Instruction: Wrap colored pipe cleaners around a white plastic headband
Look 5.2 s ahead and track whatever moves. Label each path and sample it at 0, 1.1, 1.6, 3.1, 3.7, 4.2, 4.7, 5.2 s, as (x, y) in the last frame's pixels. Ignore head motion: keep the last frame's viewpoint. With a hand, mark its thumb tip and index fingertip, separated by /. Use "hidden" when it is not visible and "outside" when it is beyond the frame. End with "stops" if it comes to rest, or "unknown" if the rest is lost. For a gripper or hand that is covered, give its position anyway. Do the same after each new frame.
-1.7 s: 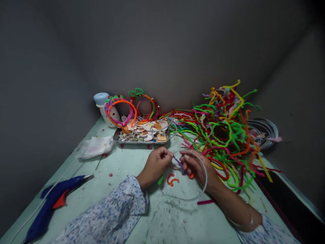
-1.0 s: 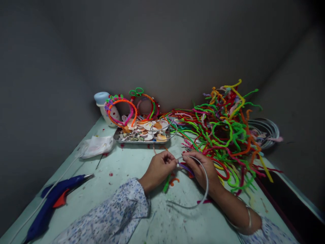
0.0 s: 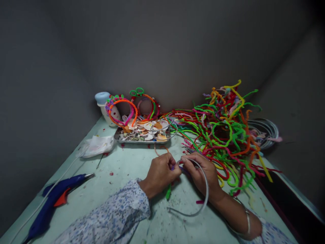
white plastic headband with green-wrapped end: (206, 180) (196, 161) (182, 151) (166, 129) (211, 179) (201, 192) (200, 193) (200, 190)
purple pipe cleaner: (178, 167) (177, 158) (178, 159) (183, 161) (180, 147) (181, 149) stops

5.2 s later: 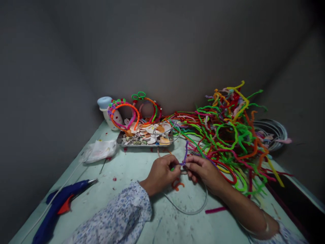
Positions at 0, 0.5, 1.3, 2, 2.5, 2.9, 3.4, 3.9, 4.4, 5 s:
white plastic headband with green-wrapped end: (207, 198) (207, 200) (208, 204) (209, 204) (207, 204) (207, 204) (207, 206) stops
purple pipe cleaner: (186, 154) (186, 156) (187, 159) (188, 161) (186, 158) (186, 161) (187, 163) (186, 168) (187, 176) (192, 178)
left hand: (178, 169)/(180, 172) (179, 169)/(180, 172) (178, 169)/(179, 173) (177, 169)/(178, 172) (176, 168)/(177, 171) (177, 169)/(179, 166) (178, 169)/(183, 169) (178, 169)/(183, 172) (179, 170)/(183, 173) (181, 174)/(187, 174)
right hand: (185, 165)/(185, 166) (185, 165)/(185, 166) (185, 165)/(187, 168) (185, 166)/(186, 169) (184, 165)/(185, 166) (185, 166)/(186, 169) (184, 168)/(185, 169) (186, 170)/(183, 169) (187, 170)/(183, 173) (186, 168)/(188, 172)

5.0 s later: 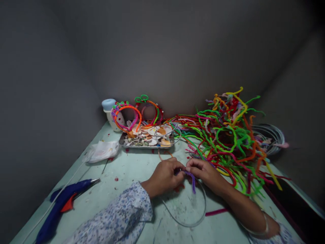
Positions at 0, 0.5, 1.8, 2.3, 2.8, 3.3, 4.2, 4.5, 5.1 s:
white plastic headband with green-wrapped end: (205, 207) (206, 209) (210, 203) (214, 183) (216, 184) (214, 187) (215, 187) (216, 187) (215, 183)
purple pipe cleaner: (192, 178) (195, 184) (192, 184) (192, 168) (192, 168) (193, 173) (192, 174) (191, 174) (189, 170)
left hand: (182, 174)/(187, 175) (183, 175)/(186, 175) (184, 172)/(183, 172) (180, 161)/(182, 161) (180, 161)/(182, 160) (180, 165)/(184, 164) (181, 162)/(182, 168) stops
right hand: (186, 168)/(189, 172) (187, 171)/(188, 171) (186, 169)/(186, 172) (190, 161)/(185, 160) (188, 166)/(182, 161) (190, 164)/(182, 161) (189, 164)/(187, 162) (190, 165)/(188, 161) (195, 163)/(191, 159)

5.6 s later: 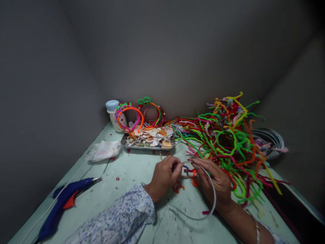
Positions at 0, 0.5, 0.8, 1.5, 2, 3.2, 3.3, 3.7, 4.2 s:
white plastic headband with green-wrapped end: (213, 188) (215, 184) (209, 181) (211, 192) (211, 195) (220, 192) (220, 191) (220, 189) (221, 188)
purple pipe cleaner: (186, 169) (187, 165) (187, 168) (186, 169) (185, 167) (184, 166) (184, 166) (183, 162) (182, 160)
left hand: (181, 164)/(181, 168) (182, 163)/(182, 168) (185, 166)/(185, 172) (185, 172)/(184, 174) (182, 173)/(182, 175) (183, 166)/(187, 168) (182, 166)/(186, 167) stops
right hand: (195, 168)/(191, 163) (192, 167)/(190, 158) (191, 166)/(188, 162) (191, 168)/(189, 167) (191, 171)/(188, 169) (192, 166)/(189, 164) stops

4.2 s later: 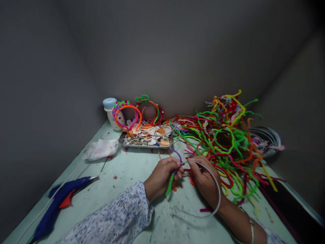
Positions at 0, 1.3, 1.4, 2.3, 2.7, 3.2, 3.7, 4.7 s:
purple pipe cleaner: (180, 158) (179, 157) (178, 157) (179, 161) (180, 165) (179, 166) (179, 167) (181, 173)
left hand: (182, 165)/(182, 165) (184, 167)/(182, 167) (184, 167)/(181, 166) (180, 168)/(184, 166) (181, 169)/(185, 168) (180, 164)/(180, 168) (181, 165)/(181, 169) (185, 164)/(179, 173)

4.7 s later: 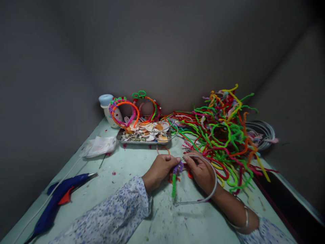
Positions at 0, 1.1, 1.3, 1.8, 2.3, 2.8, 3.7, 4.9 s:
white plastic headband with green-wrapped end: (215, 175) (215, 174) (215, 174) (213, 174) (215, 172) (213, 172) (197, 158) (213, 178)
purple pipe cleaner: (179, 167) (185, 170) (186, 170) (185, 171) (184, 166) (181, 161) (180, 160) (180, 156)
left hand: (183, 158)/(177, 168) (181, 161)/(179, 166) (179, 163)/(178, 167) (178, 165)/(177, 167) (178, 158)/(176, 166) (176, 160)/(176, 165) (178, 163)/(177, 167) (176, 160)/(177, 164)
right hand: (186, 156)/(184, 160) (186, 156)/(185, 160) (186, 156)/(184, 161) (185, 157)/(184, 162) (187, 155)/(185, 159) (183, 159)/(181, 156) (184, 159)/(181, 162) (193, 150)/(185, 158)

